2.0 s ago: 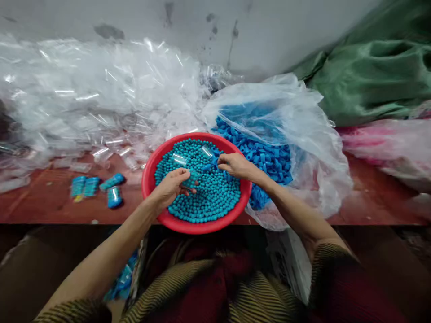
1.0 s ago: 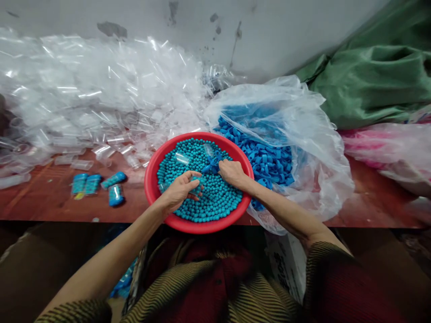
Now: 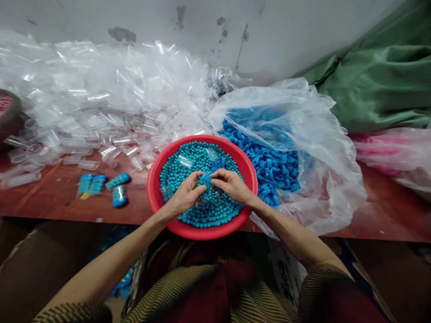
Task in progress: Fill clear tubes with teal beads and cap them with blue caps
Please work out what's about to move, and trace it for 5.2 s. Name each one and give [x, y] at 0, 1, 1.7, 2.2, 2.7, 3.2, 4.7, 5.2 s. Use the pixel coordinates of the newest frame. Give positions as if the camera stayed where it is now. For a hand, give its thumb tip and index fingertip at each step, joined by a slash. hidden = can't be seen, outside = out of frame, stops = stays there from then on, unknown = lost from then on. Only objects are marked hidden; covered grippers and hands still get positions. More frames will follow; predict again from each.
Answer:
blue cap: [207, 179] [205, 181] [204, 182] [204, 183] [205, 185] [208, 184] [227, 181] [227, 180]
right hand: [209, 182]/[207, 181] [210, 185]/[207, 188] [210, 184]/[207, 185] [210, 186]/[207, 188] [211, 190]/[208, 192] [213, 190]/[206, 185] [223, 196]/[229, 183] unknown

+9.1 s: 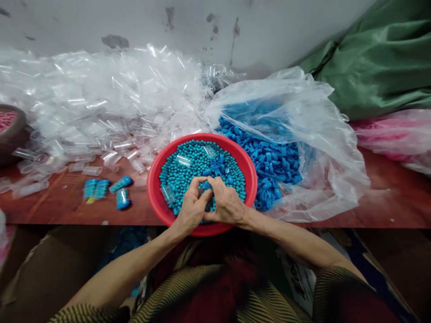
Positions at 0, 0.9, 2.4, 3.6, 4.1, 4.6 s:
clear tube of teal beads: [205, 195] hidden [124, 203] stops
blue cap: [205, 186] hidden [119, 196] stops
clear tube of teal beads: [168, 193] [168, 193] [203, 185] [195, 192] stops
left hand: [216, 188]/[211, 182] [149, 180]/[152, 175] [214, 184]/[214, 179] [204, 186]/[200, 184] [202, 185]/[198, 180] [199, 183]/[196, 181]
right hand: [197, 210]/[201, 179] [200, 176]/[194, 179] [224, 171]/[219, 168] [215, 162]/[213, 164] [221, 181]/[216, 185] [219, 167]/[227, 171]

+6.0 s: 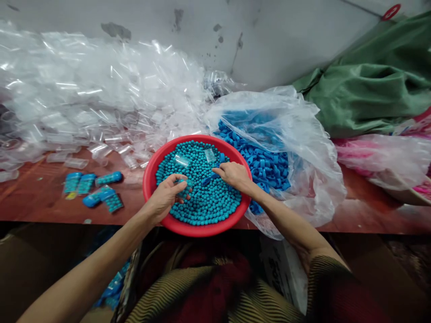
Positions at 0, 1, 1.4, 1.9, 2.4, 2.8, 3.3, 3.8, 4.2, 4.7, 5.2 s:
clear tube of teal beads: [183, 188] [179, 184] [190, 182] [192, 182] [196, 184] [199, 185] [198, 186] [199, 185] [198, 190] [202, 190] [203, 192]
blue cap: hidden hidden hidden [208, 171] [200, 176] [202, 176] [200, 178] [201, 175] [200, 181] [202, 182] [204, 185]
left hand: [191, 183]/[186, 180] [187, 178]/[183, 176] [198, 181]/[195, 176] [200, 181]/[196, 176] [202, 183]/[198, 180] [203, 181]/[201, 175] [206, 186]/[203, 171] [207, 180]/[202, 172] [207, 185]/[201, 177] [210, 190]/[209, 174] [211, 189]/[209, 182]
right hand: [212, 169]/[220, 172] [208, 183]/[204, 178] [209, 180]/[202, 182] [204, 175]/[201, 166] [205, 182]/[195, 173] [208, 180]/[197, 170] [207, 178]/[196, 176] [208, 181]/[198, 175] [207, 178]/[207, 166] [197, 208]/[201, 166] [197, 208]/[201, 168]

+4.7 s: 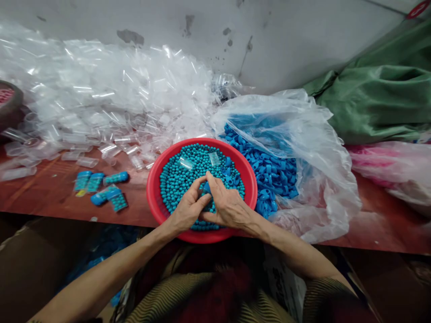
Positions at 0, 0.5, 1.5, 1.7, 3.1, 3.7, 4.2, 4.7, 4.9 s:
blue-capped bead tube: [116, 179] [116, 179] [129, 185] [108, 211] hidden hidden hidden hidden hidden
blue-capped bead tube: [101, 196] [101, 196] [83, 205] hidden hidden hidden hidden hidden hidden
left hand: [213, 195]/[213, 179] [214, 194]/[212, 187] [126, 187]/[125, 178] [103, 216]/[101, 209] [153, 185]/[148, 176] [163, 192]/[164, 175] [159, 180]/[160, 176] [157, 141]/[161, 148] [165, 135]/[169, 140]
right hand: [199, 213]/[205, 171] [200, 213]/[205, 172] [211, 203]/[205, 192] [210, 204]/[205, 193] [205, 205]/[196, 203] [207, 232]/[208, 235] [206, 188]/[194, 186] [205, 135]/[204, 131] [195, 136]/[194, 132]

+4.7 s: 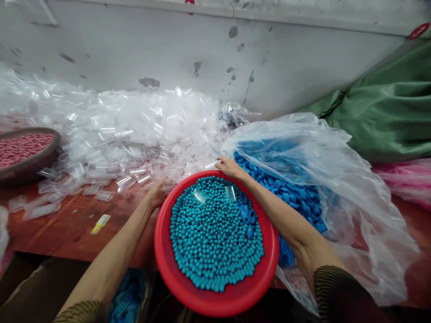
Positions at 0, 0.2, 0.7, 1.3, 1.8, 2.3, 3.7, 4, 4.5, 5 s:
clear plastic tube: hidden hidden hidden hidden hidden hidden [205, 223] [206, 231] [208, 242] [211, 234]
left hand: [170, 173]/[173, 178] [177, 166]/[181, 170] [197, 171]/[197, 168] [199, 204]/[206, 192] [168, 203]/[164, 197] unknown
right hand: [216, 164]/[215, 159] [206, 165]/[204, 160] [200, 176]/[193, 177] [225, 200]/[215, 199] [222, 242]/[218, 237] [209, 227]/[207, 218] [214, 227]/[210, 230] [216, 233]/[210, 225] [224, 238]/[220, 231] [218, 234]/[218, 226]

